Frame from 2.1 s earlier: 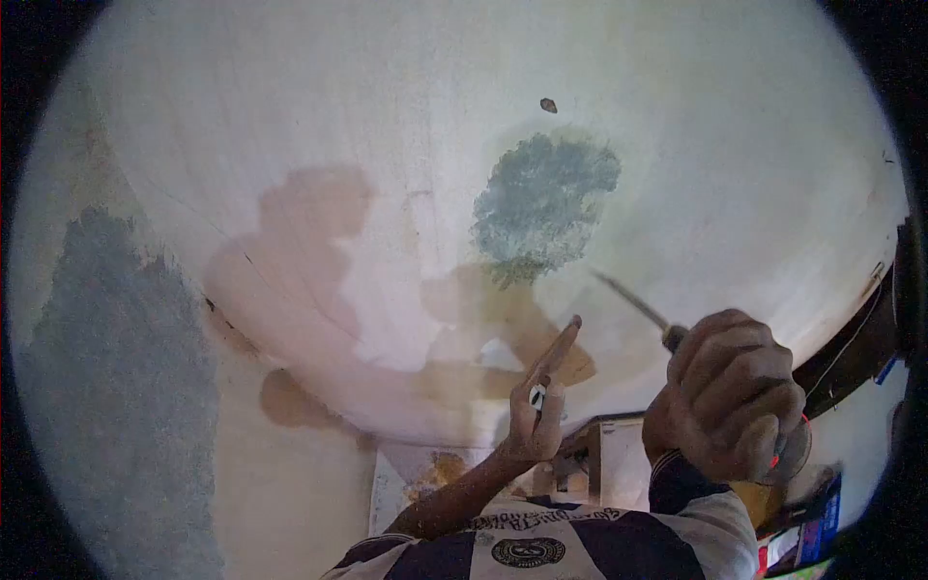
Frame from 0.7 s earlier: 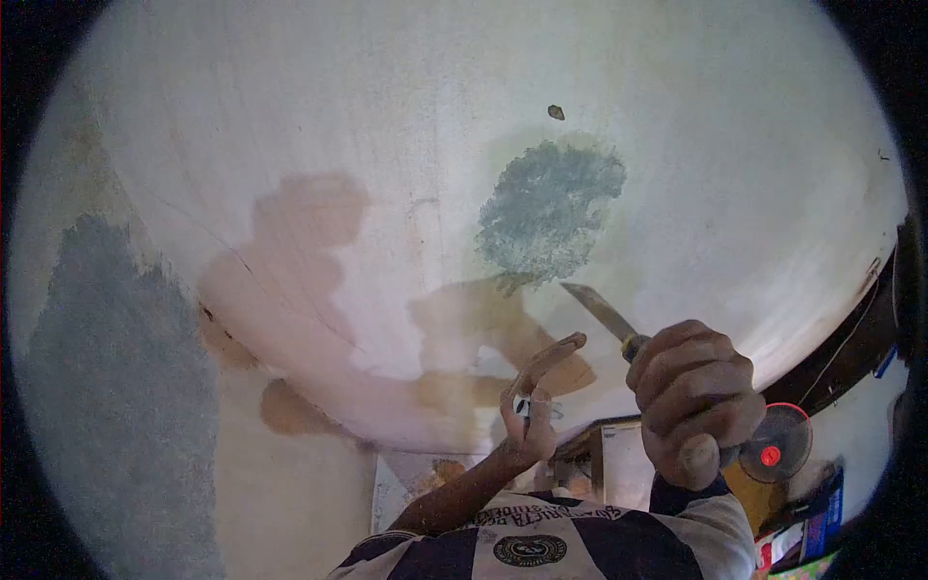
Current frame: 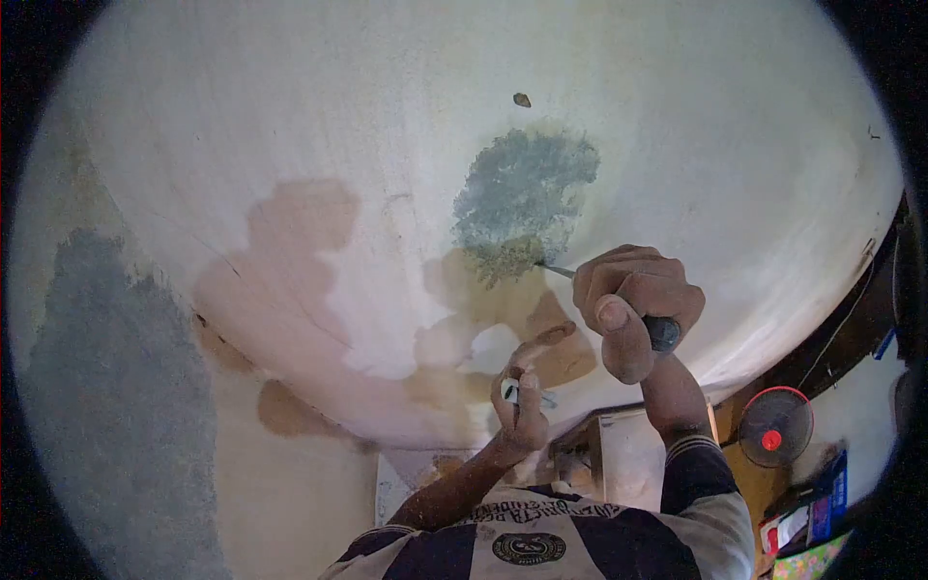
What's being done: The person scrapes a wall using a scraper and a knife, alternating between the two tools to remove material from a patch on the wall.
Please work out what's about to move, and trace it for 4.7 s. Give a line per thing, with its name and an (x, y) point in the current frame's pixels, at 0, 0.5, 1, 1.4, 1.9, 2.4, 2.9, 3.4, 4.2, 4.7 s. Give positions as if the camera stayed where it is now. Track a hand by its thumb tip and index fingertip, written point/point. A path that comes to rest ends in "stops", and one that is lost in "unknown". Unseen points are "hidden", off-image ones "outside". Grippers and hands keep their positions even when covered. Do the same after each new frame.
metal scraper with dark green handle: (583, 278) (585, 303) (602, 324) (537, 289) (563, 311) (601, 336) (549, 311) (560, 313) (569, 299) (616, 335)
left hand: (523, 386)/(536, 352) (519, 371)/(535, 339) (520, 364)/(537, 343) (517, 372)/(537, 355) (513, 374)/(532, 356) (513, 374)/(535, 357) (517, 373)/(537, 355) (522, 375)/(547, 357) (512, 375)/(537, 353) (518, 365)/(528, 347)
right hand: (581, 318)/(597, 326) (565, 317)/(575, 297) (588, 349)/(595, 346) (553, 341)/(561, 327) (557, 332)/(545, 308) (552, 360)/(570, 339) (543, 332)/(544, 335) (547, 379)/(552, 368) (564, 286)/(588, 312) (567, 353)/(590, 359)

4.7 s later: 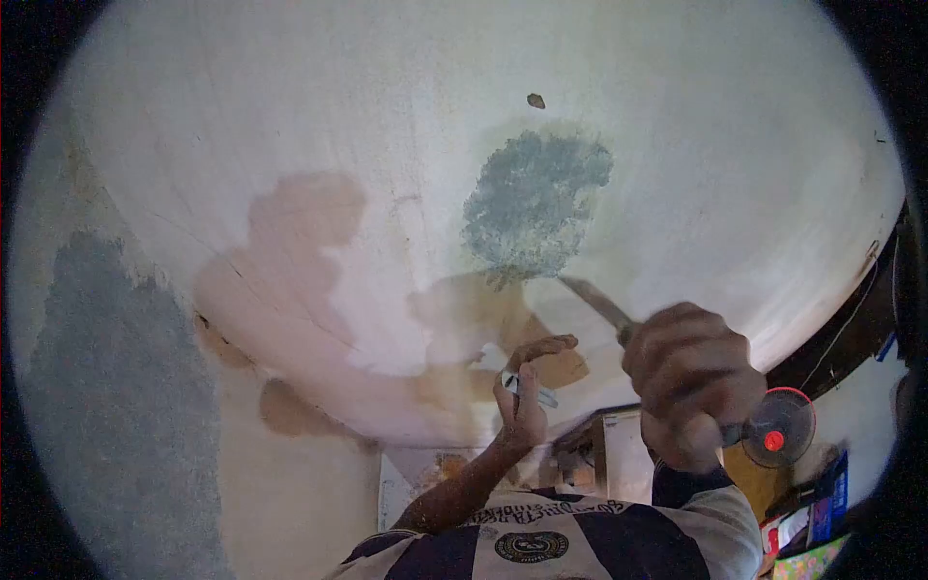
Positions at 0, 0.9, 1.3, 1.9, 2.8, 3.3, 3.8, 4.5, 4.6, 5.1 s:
metal scraper with dark green handle: (628, 332) (575, 299) (594, 311) (610, 318) (593, 314) (581, 328) (594, 314) (551, 304) (541, 307) (536, 302)
left hand: (526, 363)/(536, 344) (525, 367)/(543, 347) (532, 369)/(545, 347) (531, 366)/(551, 346) (530, 367)/(544, 342) (513, 367)/(532, 347) (526, 366)/(548, 357) (519, 369)/(532, 354) (522, 369)/(536, 356) (526, 368)/(547, 364)
right hand: (578, 351)/(601, 356) (572, 374)/(588, 367) (599, 337)/(590, 351) (593, 379)/(606, 373) (584, 363)/(587, 350) (558, 360)/(566, 349) (570, 358)/(596, 360) (530, 317)/(549, 328) (526, 322)/(557, 338) (527, 334)/(552, 339)

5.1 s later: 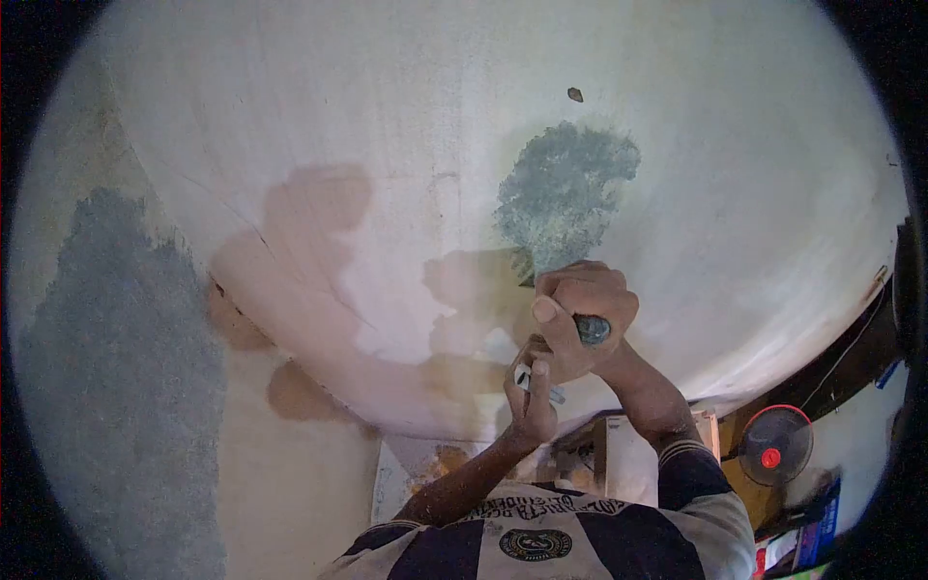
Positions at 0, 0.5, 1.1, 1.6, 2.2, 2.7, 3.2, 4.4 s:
metal scraper with dark green handle: (548, 294) (558, 307) (548, 300) (556, 286) (534, 289) (536, 297) (585, 312) (523, 265)
small white and blue lighter-like tool: (529, 380) (520, 376) (521, 372) (515, 370) (511, 370) (503, 367) (503, 379) (501, 374)
left hand: (533, 362)/(554, 360) (524, 358)/(548, 353) (524, 352)/(551, 353) (521, 347)/(547, 348) (514, 354)/(536, 351) (511, 347)/(534, 343) (511, 359)/(531, 334) (514, 359)/(526, 332)
right hand: (536, 325)/(561, 333) (561, 364)/(593, 366) (585, 382)/(585, 372) (536, 352)/(556, 349) (547, 297)/(539, 318) (534, 325)/(557, 335) (562, 353)/(574, 350) (562, 279)/(543, 271)

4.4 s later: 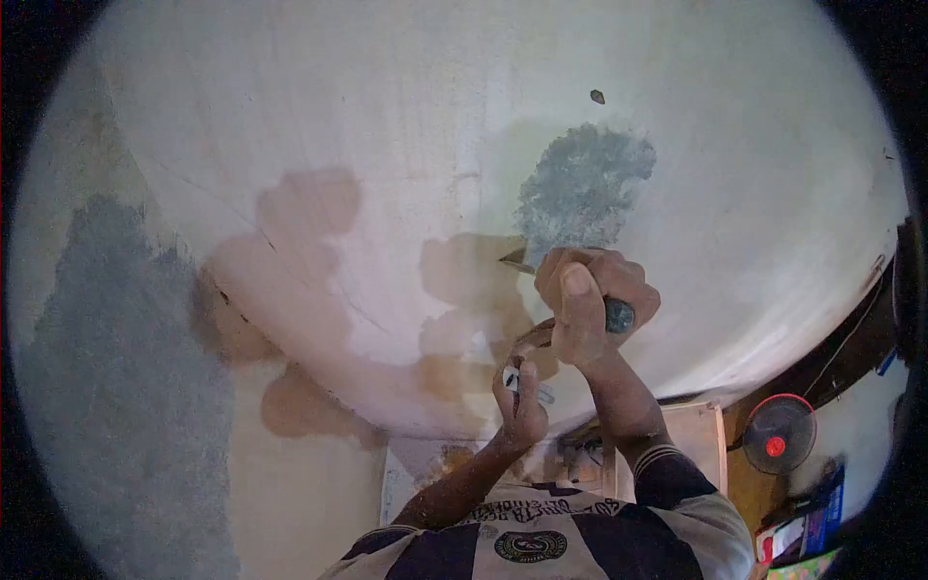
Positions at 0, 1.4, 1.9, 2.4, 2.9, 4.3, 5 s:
metal scraper with dark green handle: (545, 277) (563, 264) (518, 266) (569, 283) (591, 310) (565, 278) (577, 294)
small white and blue lighter-like tool: (516, 381) (516, 408) (499, 399) (498, 396) (499, 404) (502, 393) (505, 396)
left hand: (530, 366)/(540, 339) (528, 394)/(516, 352) (505, 390)/(499, 355) (504, 385)/(496, 351) (500, 383)/(487, 344) (515, 381)/(509, 347) (510, 381)/(500, 344)
right hand: (585, 290)/(565, 282) (637, 267)/(608, 308) (555, 273)/(553, 294) (584, 289)/(585, 298) (609, 315)/(598, 349) (604, 281)/(607, 317) (601, 301)/(597, 327)

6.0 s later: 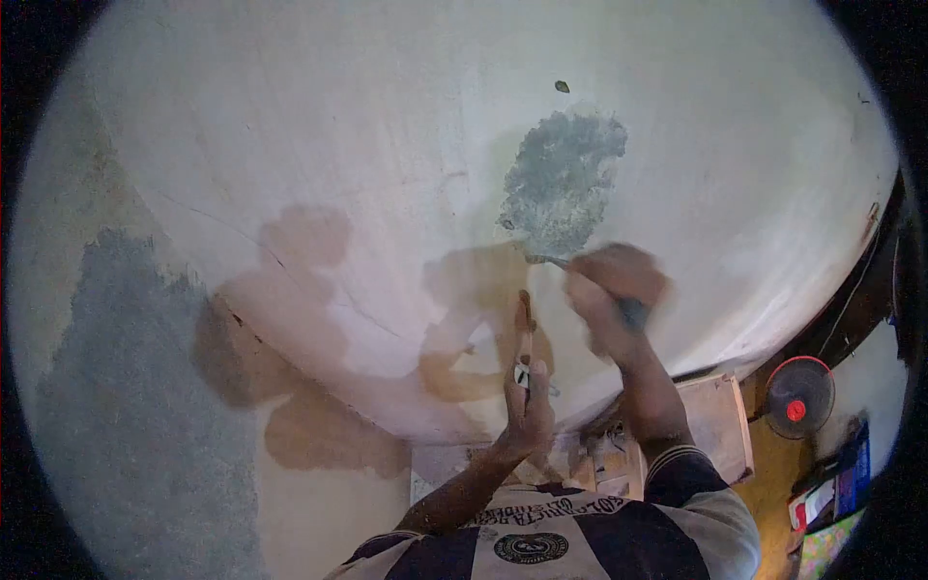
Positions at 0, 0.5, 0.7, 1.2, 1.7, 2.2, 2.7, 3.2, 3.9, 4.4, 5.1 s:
metal scraper with dark green handle: (568, 270) (592, 300) (599, 307) (594, 332) (576, 352) (615, 315) (625, 288) (621, 267) (625, 265) (615, 275) (611, 270)
small white and blue lighter-like tool: (525, 376) (545, 374) (569, 383) (577, 381) (559, 397) (606, 354) (635, 323) (634, 305) (637, 302) (629, 305) (624, 301)
left hand: (536, 361)/(525, 324) (560, 362)/(547, 326) (586, 367)/(573, 319) (598, 371)/(585, 318) (577, 389)/(576, 348) (632, 337)/(635, 309) (651, 317)/(648, 311) (655, 295)/(643, 291) (655, 293)/(645, 297) (649, 300)/(633, 301) (639, 296)/(633, 289)
right hand: (561, 280)/(574, 294) (632, 305)/(627, 332) (665, 336)/(630, 349) (610, 364)/(609, 353) (581, 384)/(593, 366) (632, 362)/(633, 353) (639, 338)/(643, 329) (643, 313)/(648, 311) (644, 328)/(650, 325) (636, 326)/(636, 326) (636, 325)/(637, 326)

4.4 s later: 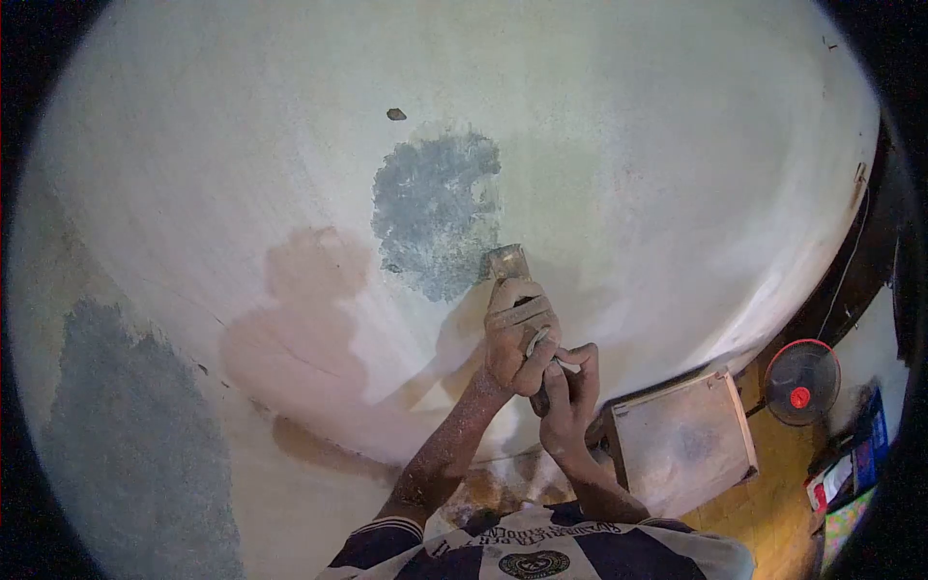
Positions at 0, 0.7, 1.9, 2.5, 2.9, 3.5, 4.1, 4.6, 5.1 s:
metal scraper with dark green handle: (521, 307) (517, 301) (510, 305) (512, 288) (508, 301) (514, 289) (520, 307) (522, 274) (524, 281)
small white and blue lighter-like tool: (538, 341) (535, 335) (523, 336) (526, 319) (521, 328) (532, 310) (539, 333) (541, 304) (545, 309)
left hand: (558, 333)/(547, 333) (551, 328)/(547, 320) (534, 324)/(533, 317) (542, 323)/(540, 323) (535, 316)/(531, 302) (542, 307)/(539, 293) (551, 319)/(548, 323) (557, 304)/(552, 310) (560, 309)/(554, 313)
right hand: (553, 361)/(557, 360) (552, 360)/(557, 360) (545, 362)/(550, 358) (546, 359)/(552, 353) (545, 357)/(548, 354) (553, 358)/(557, 352) (556, 362)/(559, 356) (560, 349)/(565, 343) (560, 353)/(566, 344)

